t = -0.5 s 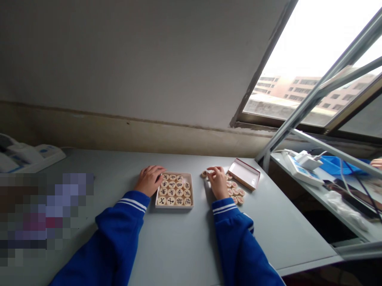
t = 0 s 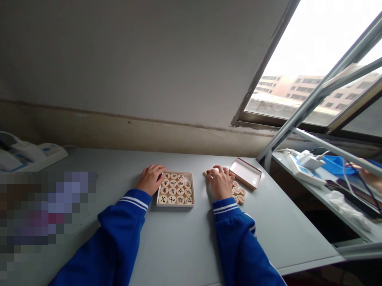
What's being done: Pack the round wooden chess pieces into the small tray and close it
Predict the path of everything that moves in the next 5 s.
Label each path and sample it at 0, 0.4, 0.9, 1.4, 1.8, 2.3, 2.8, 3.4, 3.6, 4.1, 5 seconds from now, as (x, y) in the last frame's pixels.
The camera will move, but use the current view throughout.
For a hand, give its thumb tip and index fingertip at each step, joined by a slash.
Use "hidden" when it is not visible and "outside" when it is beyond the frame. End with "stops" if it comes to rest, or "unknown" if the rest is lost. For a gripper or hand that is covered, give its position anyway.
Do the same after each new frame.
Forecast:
round wooden chess piece: (187, 185) (187, 185) (190, 180) (210, 179) stops
round wooden chess piece: (188, 192) (188, 192) (188, 192) (188, 192) (188, 191) (195, 185) (211, 184) hidden hidden hidden hidden
round wooden chess piece: (189, 200) (189, 200) (189, 200) (189, 200) (189, 200) (189, 200) (189, 200) (187, 203) (186, 201) (188, 197) (210, 186)
black smartphone with white cable: (18, 199) (18, 199) (18, 199) (18, 199) (18, 199) (18, 199) (18, 199) (18, 199) (18, 199) (18, 199) outside
left hand: (163, 173)/(168, 170) (163, 173)/(168, 170) (163, 173)/(168, 170) (163, 173)/(168, 170) (163, 173)/(168, 170) (163, 173)/(168, 170) (163, 173)/(167, 170) (163, 173)/(167, 170) (163, 173)/(168, 170) (154, 170)/(156, 162) outside
right hand: (210, 173)/(209, 174) (194, 179)/(193, 174) (193, 178)/(194, 176) (210, 176)/(210, 177) (185, 189)/(184, 188) (193, 183)/(195, 181) (209, 183)/(211, 181) (184, 199)/(188, 197) (184, 204)/(187, 198) (190, 193)/(190, 192) (210, 191)/(213, 191)

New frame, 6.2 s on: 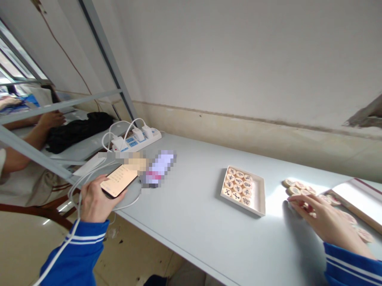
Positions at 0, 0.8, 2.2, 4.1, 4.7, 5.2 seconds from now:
round wooden chess piece: (248, 180) (248, 180) (248, 180) (250, 174) (310, 224) hidden
black smartphone with white cable: (124, 176) (124, 177) (130, 171) (90, 233) stops
left hand: (124, 186)/(108, 176) (125, 187)/(109, 176) (111, 193)/(110, 183) (157, 171)/(155, 167) (234, 161)/(235, 161) (231, 165)/(233, 166)
right hand: (293, 203)/(291, 203) (293, 203)/(290, 203) (293, 202)/(290, 203) (251, 180)/(246, 175) (308, 225)/(309, 220) (291, 205)/(285, 199)

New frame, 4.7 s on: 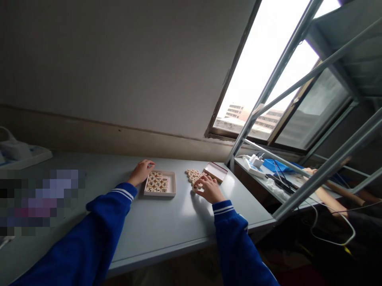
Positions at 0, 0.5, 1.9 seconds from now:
right hand: (194, 189)/(195, 186) (186, 182)/(184, 179) (175, 175)/(172, 166)

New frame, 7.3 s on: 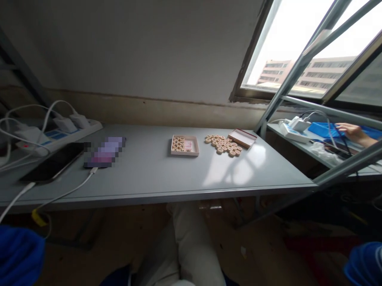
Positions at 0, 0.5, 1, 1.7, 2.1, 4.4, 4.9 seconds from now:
round wooden chess piece: (187, 150) (187, 150) (187, 150) (195, 146) (209, 141) hidden hidden

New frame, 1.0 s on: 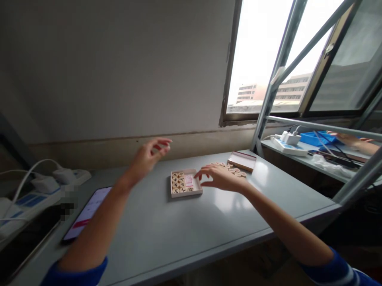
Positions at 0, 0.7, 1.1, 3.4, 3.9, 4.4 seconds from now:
round wooden chess piece: (190, 189) (196, 181) (210, 172) hidden hidden hidden
left hand: (169, 151)/(169, 147) (171, 173)/(174, 174) (171, 173)/(173, 174) unknown
right hand: (202, 181)/(198, 177) (197, 184)/(194, 179) (210, 177)/(205, 167) (281, 104)/(283, 108) (222, 134)/(219, 140) (184, 177)/(179, 174)

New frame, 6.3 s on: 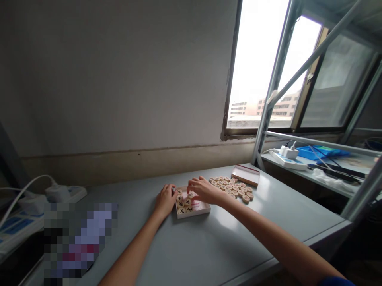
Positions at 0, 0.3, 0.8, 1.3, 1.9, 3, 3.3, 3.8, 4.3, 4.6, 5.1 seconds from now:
round wooden chess piece: (189, 197) (220, 192) (224, 196) hidden hidden hidden hidden hidden hidden hidden hidden
round wooden chess piece: (188, 203) (188, 203) (188, 203) (188, 203) (188, 203) (188, 203) (188, 203) (188, 205) (226, 197) stops
left hand: (175, 191)/(176, 189) (175, 190)/(176, 189) (175, 190)/(176, 190) (181, 182)/(180, 175) unknown
right hand: (191, 199)/(189, 194) (219, 198)/(216, 193) (224, 200)/(218, 193) (223, 191)/(218, 189) (204, 147)/(200, 148) (202, 184)/(198, 185) (192, 197)/(184, 195) (194, 205)/(188, 199) (234, 202)/(227, 195) (209, 188)/(208, 185) (197, 186)/(194, 180)

